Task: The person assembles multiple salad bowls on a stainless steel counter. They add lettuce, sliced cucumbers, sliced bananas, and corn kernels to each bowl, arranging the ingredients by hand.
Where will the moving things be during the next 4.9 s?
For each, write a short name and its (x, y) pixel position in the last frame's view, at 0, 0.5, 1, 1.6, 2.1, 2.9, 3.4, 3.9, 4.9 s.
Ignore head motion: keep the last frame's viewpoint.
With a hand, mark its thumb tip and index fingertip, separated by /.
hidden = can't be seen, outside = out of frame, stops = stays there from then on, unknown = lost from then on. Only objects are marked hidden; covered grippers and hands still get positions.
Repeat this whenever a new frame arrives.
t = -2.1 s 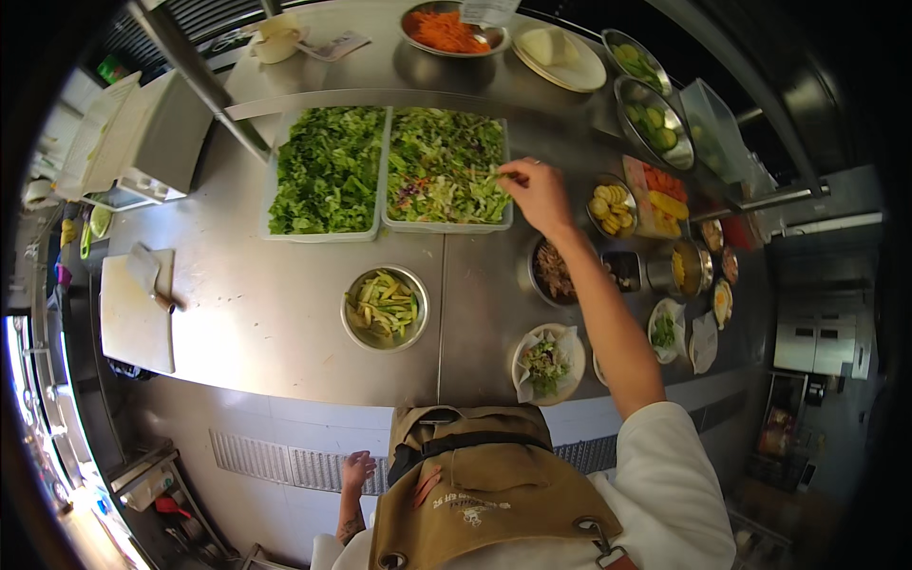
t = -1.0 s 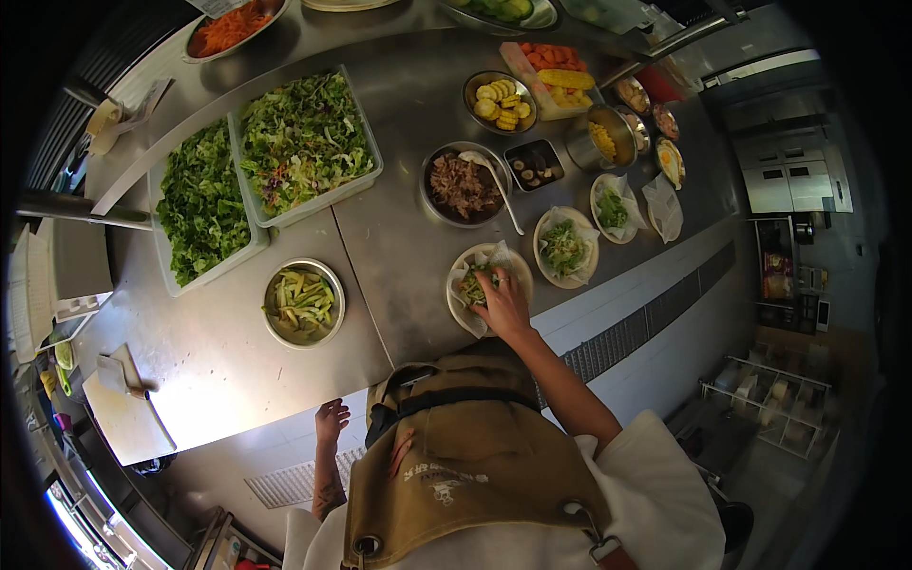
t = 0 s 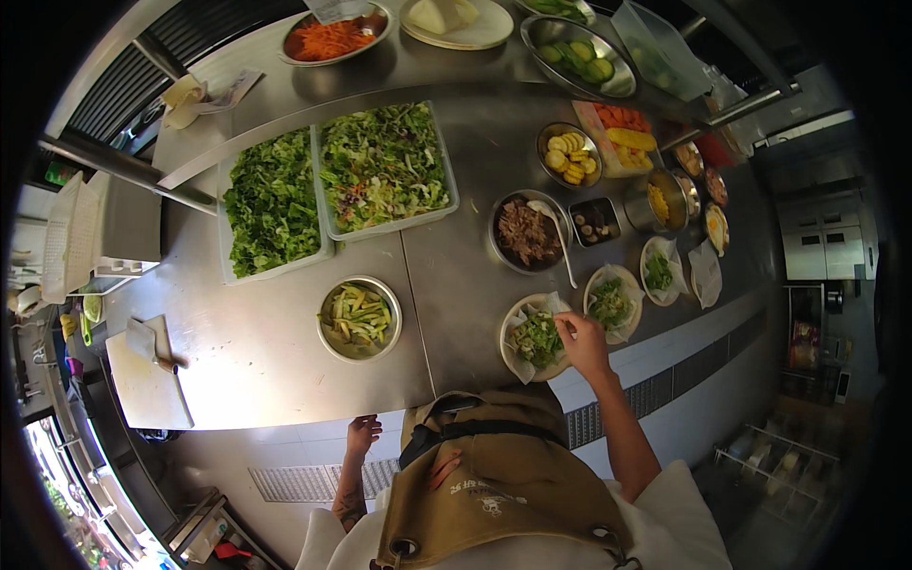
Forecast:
cream salad bowl: (705, 274) (705, 274) (705, 274) (705, 274) (705, 274) (705, 274) (705, 274) (682, 286) (713, 278)
white paper liner: (705, 272) (705, 272) (705, 272) (705, 272) (705, 272) (705, 272) (705, 272) (684, 279) (689, 279)
large handful of mixed lettuce: hidden (394, 174) (390, 151) (569, 148) (745, 262) (684, 279) (693, 274) (685, 279) (683, 282)
left hand: (373, 415)/(376, 416) (373, 422)/(376, 422) (366, 421)/(371, 422) (379, 426)/(379, 424) (411, 408)/(410, 406) (493, 452)/(491, 450) (687, 321)/(687, 310) (689, 315)/(688, 300) (674, 269)/(660, 256)
right hand: (556, 324)/(556, 317) (386, 198)/(395, 156) (398, 154)/(383, 140) (592, 150)/(574, 112) (759, 268)/(759, 246) (693, 285)/(691, 270) (707, 282)/(705, 264) (695, 282)/(690, 270) (690, 291)/(686, 271)

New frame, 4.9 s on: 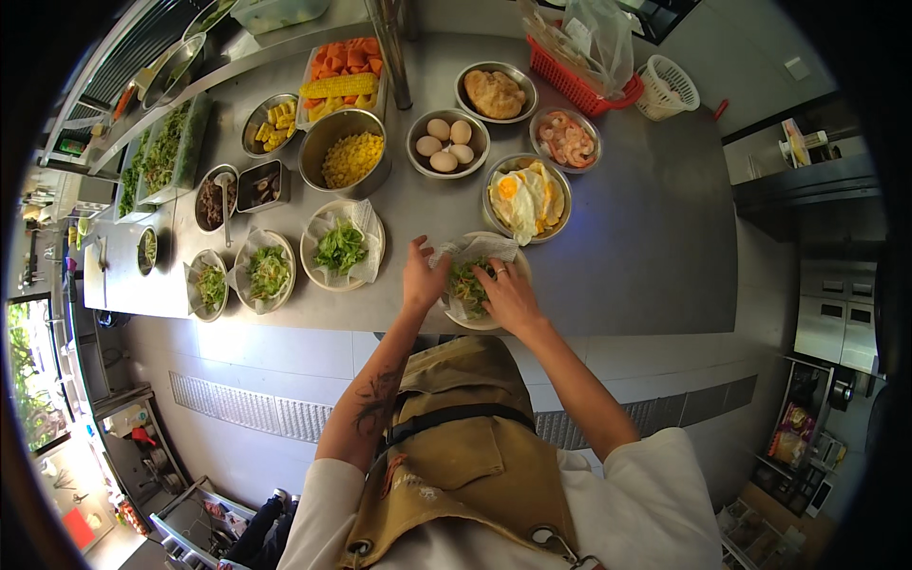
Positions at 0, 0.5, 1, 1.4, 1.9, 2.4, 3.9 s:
cream salad bowl: (484, 282) (484, 282) (484, 282) (484, 282) (484, 282) (484, 282) (508, 280)
white paper liner: (472, 281) (466, 279) (466, 284) (466, 282) (472, 281) (479, 286) (492, 278)
large handful of mixed lettuce: (469, 284) (463, 281) (467, 284) (469, 282) (475, 283) (484, 287) (489, 283)
left hand: (444, 259)/(423, 237) (440, 251)/(413, 228) (439, 253)/(423, 224) (435, 254)/(414, 234) (446, 311)/(429, 298) (463, 319)/(442, 298) (506, 343)/(517, 335)
right hand: (487, 302)/(477, 268) (486, 306)/(477, 272) (502, 276)/(504, 260) (501, 267)/(499, 258) (513, 256)/(511, 250) (521, 259)/(518, 255) (489, 292)/(495, 273)

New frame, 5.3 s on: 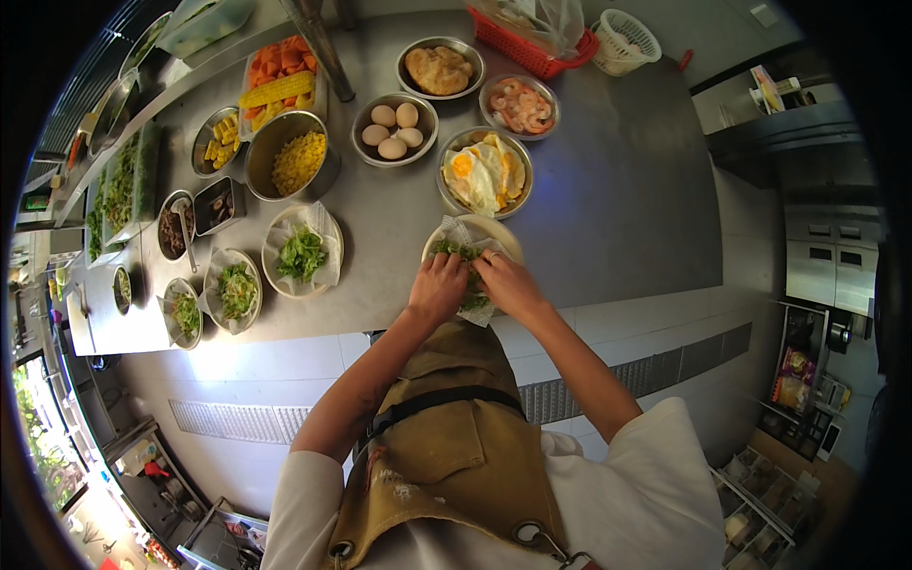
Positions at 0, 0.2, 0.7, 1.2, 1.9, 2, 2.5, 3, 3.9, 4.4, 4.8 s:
few green lettuce leaves: hidden hidden hidden hidden hidden hidden (144, 179) (88, 190) (473, 263) (468, 255) (470, 252)
left hand: (458, 282)/(460, 273) (451, 281)/(458, 269) (450, 286)/(460, 277) (344, 319)/(348, 311) (218, 388)/(220, 384) (231, 406)/(234, 408) (252, 417)/(255, 416) (230, 392)/(234, 392) (242, 384)/(246, 380) (247, 396)/(248, 390) (258, 409)/(256, 397)
right hand: (481, 281)/(477, 265) (482, 284)/(480, 267) (482, 266)/(478, 255) (486, 267)/(490, 261) (383, 177)/(396, 168) (233, 157)/(240, 145) (143, 181)/(145, 175) (88, 186)/(87, 178) (486, 277)/(495, 262) (470, 263)/(485, 243) (468, 263)/(486, 240)

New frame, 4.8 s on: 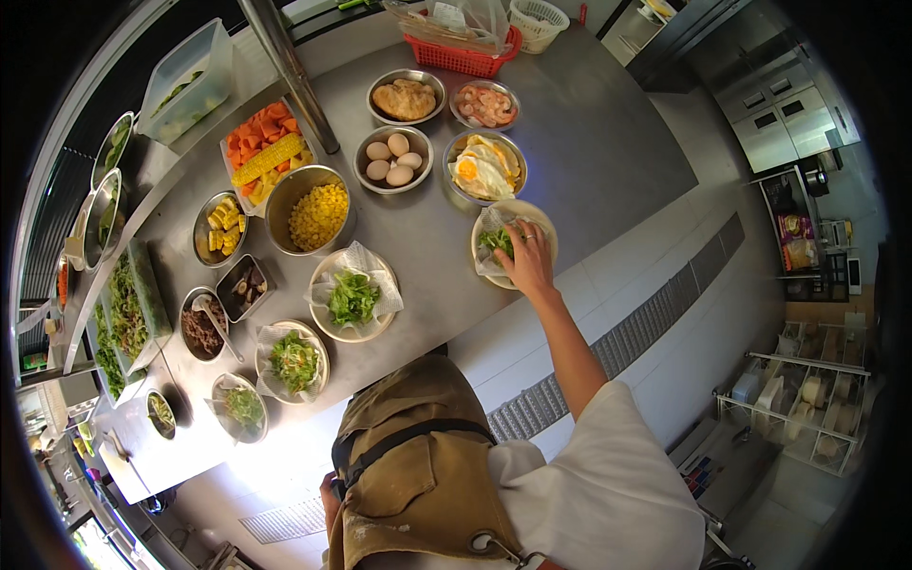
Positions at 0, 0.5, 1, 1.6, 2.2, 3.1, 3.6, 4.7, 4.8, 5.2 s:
cream salad bowl: (513, 244) (513, 244) (508, 247) (513, 249) (523, 247) (522, 247) (529, 242) (538, 240) (533, 242) (515, 252)
white paper liner: (503, 244) (502, 245) (521, 248) (529, 246) (537, 245) (533, 247) (538, 243) (537, 239) (533, 241) (513, 252)
large handful of mixed lettuce: (494, 245) (495, 245) (529, 244) (533, 243) (535, 241) (529, 244) (532, 241) (533, 245) (530, 244) (508, 258)
few green lettuce leaves: (496, 242) (492, 243) hidden hidden (526, 245) (521, 246) (526, 242) (527, 244) (525, 243) (503, 256)
left hand: (348, 480)/(341, 470) (372, 374)/(370, 363) (511, 243)/(514, 220) (518, 246)/(514, 232) (518, 226)/(525, 212) (512, 229)/(523, 219) (515, 220)/(520, 205) (509, 269)/(512, 250) (525, 276)/(528, 258) (513, 297)/(502, 284)
right hand: (498, 252)/(505, 226) (491, 262)/(498, 236) (484, 272)/(492, 250) (497, 278)/(494, 265) (502, 275)/(497, 256) (505, 274)/(496, 252) (511, 272)/(502, 252) (532, 248)/(523, 239) (534, 242)/(525, 234) (516, 258)/(506, 252)

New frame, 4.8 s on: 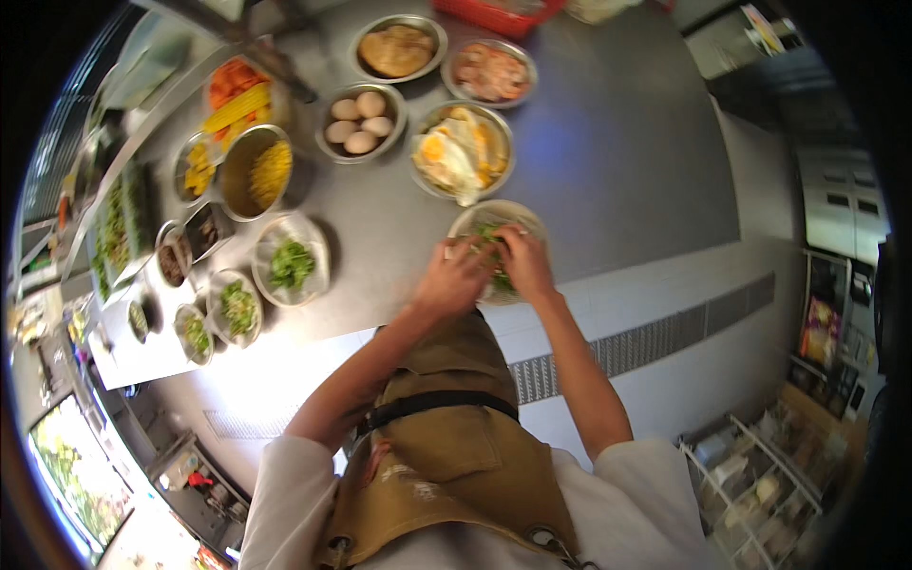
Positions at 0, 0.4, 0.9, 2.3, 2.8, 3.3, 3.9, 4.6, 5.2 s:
cream salad bowl: (497, 251) (472, 256) (374, 253) stops
white paper liner: (493, 252) (468, 256) (373, 255) stops
large handful of mixed lettuce: (490, 254) (462, 261) (376, 254) stops
few green lettuce leaves: (489, 248) (459, 255) (373, 251) stops
pinch of shredded salad mix: hidden hidden hidden hidden hidden (115, 230) (121, 226) (244, 258) (286, 253)
left hand: (481, 283)/(491, 264) (461, 299)/(455, 281) (379, 304)/(379, 284) (299, 425)/(302, 423) (227, 390)/(230, 386) (262, 422)/(266, 423) (222, 391)/(227, 389) (226, 377)/(230, 374) (242, 397)/(244, 395)
right hand: (507, 246)/(499, 235) (478, 259)/(470, 248) (420, 225)/(410, 213) (313, 254)/(311, 244) (131, 223)/(131, 216) (126, 220)/(127, 213) (130, 218)/(133, 213) (278, 244)/(284, 227) (316, 244)/(318, 237)

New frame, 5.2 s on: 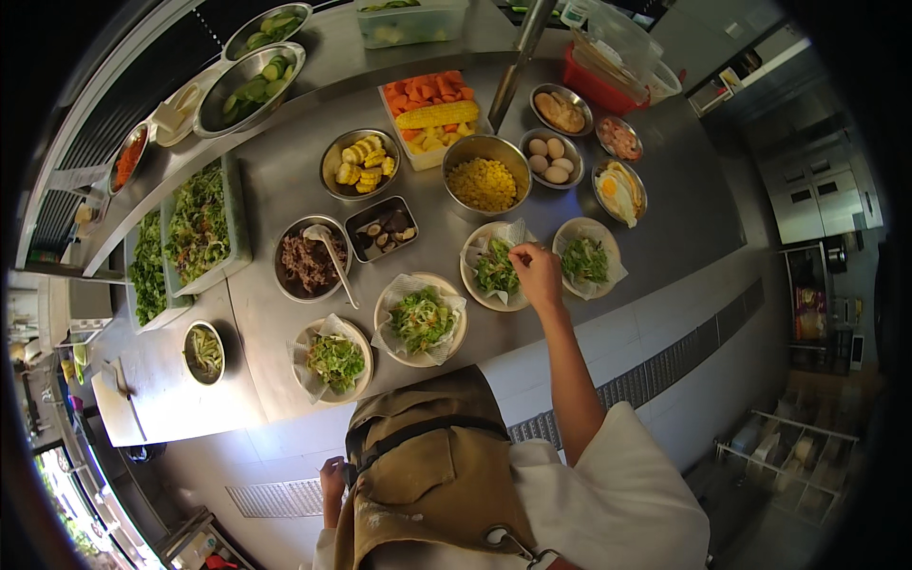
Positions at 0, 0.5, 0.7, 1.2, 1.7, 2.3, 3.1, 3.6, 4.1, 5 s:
handful of cucumber slices: hidden hidden hidden hidden (241, 97) (241, 97) (241, 97) (241, 97) (262, 101) (200, 162)
left hand: (344, 459)/(342, 457) (342, 452)/(343, 449) (347, 461)/(348, 457) (335, 463)/(337, 460) (286, 438)/(288, 435) (263, 408)/(265, 403) (308, 422)/(307, 420) (256, 95)/(251, 76) (292, 89)/(273, 70) (187, 166)/(202, 155)
right hand: (511, 259)/(510, 253) (528, 250)/(530, 243) (527, 250)/(529, 241) (535, 248)/(541, 235) (550, 402)/(553, 400) (572, 284)/(575, 297) (546, 215)/(550, 222) (543, 352)/(547, 354) (517, 272)/(520, 272) (310, 84)/(299, 82)

